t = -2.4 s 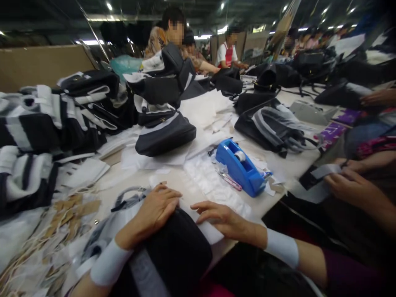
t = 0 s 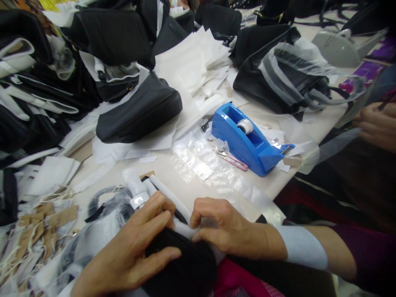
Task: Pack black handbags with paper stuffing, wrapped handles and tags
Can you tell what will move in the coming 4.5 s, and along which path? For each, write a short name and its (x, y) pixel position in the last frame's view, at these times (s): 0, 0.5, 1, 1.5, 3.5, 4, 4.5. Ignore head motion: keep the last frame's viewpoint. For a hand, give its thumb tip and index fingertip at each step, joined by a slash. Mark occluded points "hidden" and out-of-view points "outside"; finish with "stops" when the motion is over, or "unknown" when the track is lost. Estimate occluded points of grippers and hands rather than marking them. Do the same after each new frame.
black handbag with wrapped center strap: (167, 264) (169, 261) (169, 258) (177, 241) (162, 191) stops
left hand: (177, 247)/(170, 241) (181, 240)/(180, 234) (186, 219)/(185, 220) outside unknown
right hand: (193, 239)/(195, 232) (194, 233)/(192, 222) (193, 213)/(186, 228) (151, 216)/(160, 178) (392, 163)/(350, 162) unknown

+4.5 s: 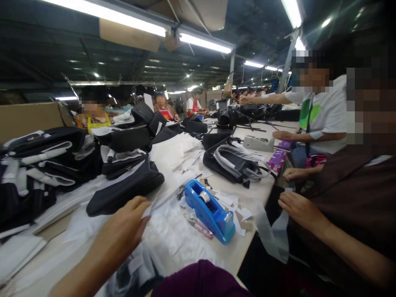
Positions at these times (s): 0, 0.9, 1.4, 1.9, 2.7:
black handbag with wrapped center strap: (133, 279) (133, 279) outside outside outside
right hand: (285, 202)/(278, 204) (287, 201)/(276, 204) (284, 203)/(284, 210) unknown

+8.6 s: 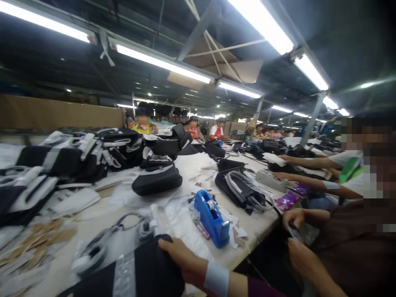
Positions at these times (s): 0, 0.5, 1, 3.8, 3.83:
black handbag with wrapped center strap: (127, 272) (126, 293) outside outside outside
right hand: (159, 242)/(157, 247) (159, 241)/(155, 254) unknown

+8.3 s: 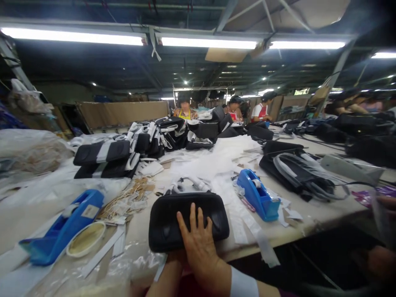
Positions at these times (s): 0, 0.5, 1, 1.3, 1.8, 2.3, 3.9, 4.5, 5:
plain black handbag: (189, 219) (184, 224) (181, 222) (177, 219) (178, 215) (177, 217) (167, 216) (176, 219) (176, 218)
right hand: (191, 232)/(178, 211) (180, 239)/(174, 218) (216, 210)/(222, 195) (208, 199)/(208, 195) (208, 185)/(205, 190) (202, 189)/(202, 190) unknown

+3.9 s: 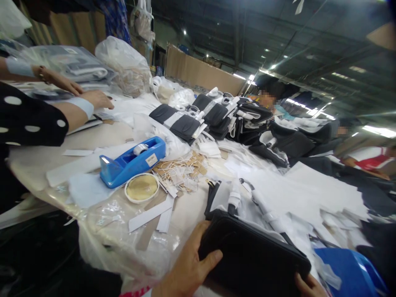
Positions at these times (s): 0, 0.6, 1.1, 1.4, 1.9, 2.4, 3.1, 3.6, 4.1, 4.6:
plain black handbag: (254, 256) (249, 256) (256, 261) (260, 261) (257, 260) (252, 261) (248, 259) (239, 252) (236, 248) (236, 242)
left hand: (222, 253)/(220, 229) (222, 239)/(211, 201) (240, 227)/(224, 210) (240, 224)/(224, 209) (230, 222)/(217, 213) (228, 219)/(216, 215) (251, 239)/(263, 232) (246, 234)/(255, 223) (247, 233)/(255, 223) (246, 230)/(256, 223)

